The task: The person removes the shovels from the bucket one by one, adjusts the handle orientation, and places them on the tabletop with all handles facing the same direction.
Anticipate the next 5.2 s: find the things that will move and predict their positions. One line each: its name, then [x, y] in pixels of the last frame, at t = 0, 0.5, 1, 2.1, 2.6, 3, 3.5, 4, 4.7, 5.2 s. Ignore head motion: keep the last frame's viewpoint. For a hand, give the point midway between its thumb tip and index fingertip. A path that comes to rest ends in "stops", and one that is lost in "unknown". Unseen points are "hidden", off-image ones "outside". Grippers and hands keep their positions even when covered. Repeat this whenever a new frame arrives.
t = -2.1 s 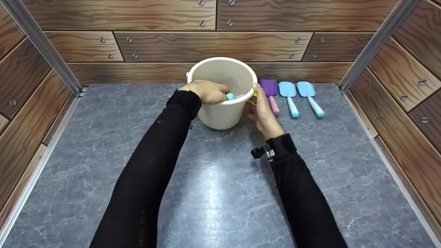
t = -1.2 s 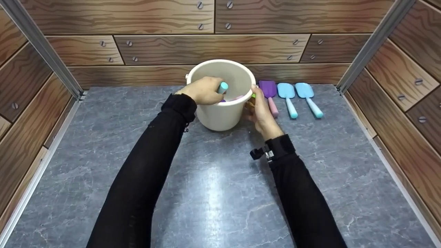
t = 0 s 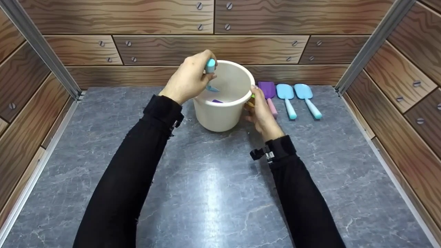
light blue toy shovel: [210, 76] [206, 69] [204, 64] [178, 68] [171, 79] [169, 90] [171, 97] [173, 99] [175, 103] [177, 103]
left hand: [223, 75] [219, 70] [216, 67] [188, 75] [179, 87] [178, 95] [179, 101] [180, 105] [185, 114] [189, 120]

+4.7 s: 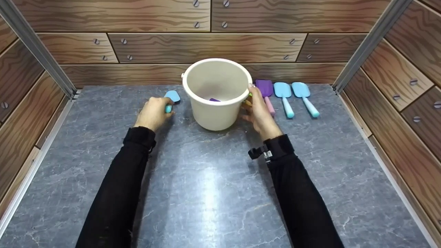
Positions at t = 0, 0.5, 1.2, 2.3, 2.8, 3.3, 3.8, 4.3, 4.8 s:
left hand: [182, 113] [186, 119] [185, 115] [185, 86] [199, 83] [213, 92] [223, 100] [220, 103] [217, 105]

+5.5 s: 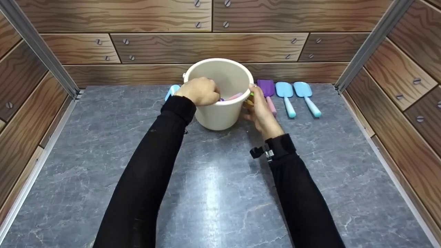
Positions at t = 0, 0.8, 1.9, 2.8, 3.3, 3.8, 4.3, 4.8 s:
light blue toy shovel: hidden [223, 93] [219, 90] [209, 79] [204, 67] [195, 57] [184, 60] [172, 66]
left hand: [222, 103] [226, 93] [219, 87] [211, 77] [203, 66] [193, 59] [183, 61] [171, 69]

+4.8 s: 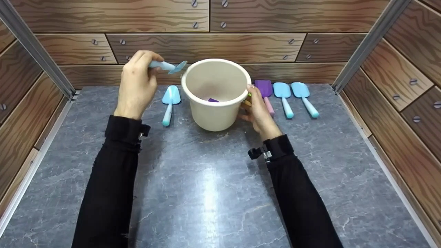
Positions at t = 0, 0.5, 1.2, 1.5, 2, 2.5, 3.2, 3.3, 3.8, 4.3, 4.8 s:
light blue toy shovel: [169, 67] [159, 75] [152, 91] [150, 94] [144, 97] [143, 99] [147, 101] [148, 102] [150, 103] stops
left hand: [168, 69] [161, 79] [154, 92] [152, 96] [148, 100] [149, 104] [156, 112] [157, 112] [159, 119] [161, 111] [172, 96]

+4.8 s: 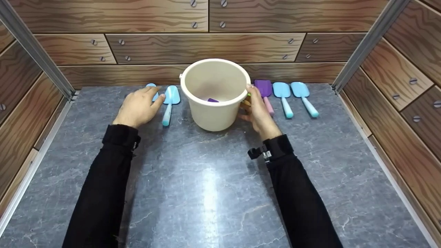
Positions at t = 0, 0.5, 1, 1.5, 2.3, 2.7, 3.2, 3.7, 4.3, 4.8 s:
purple toy shovel with pink handle: [213, 101] [213, 101] [213, 101] [213, 101] hidden hidden hidden hidden [225, 87] [223, 84]
left hand: [171, 96] [180, 89] [194, 84] [216, 87] [233, 93] [241, 96] [238, 101] [238, 104] [232, 97] [232, 93]

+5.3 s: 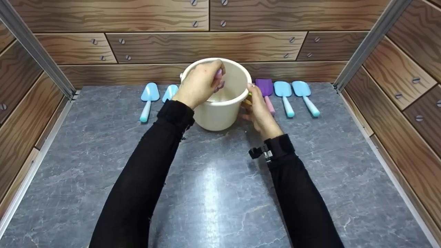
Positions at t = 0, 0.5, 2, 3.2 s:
purple toy shovel with pink handle: [218, 76] [217, 72] [172, 62] [132, 79]
left hand: [227, 82] [224, 75] [177, 66] [139, 89]

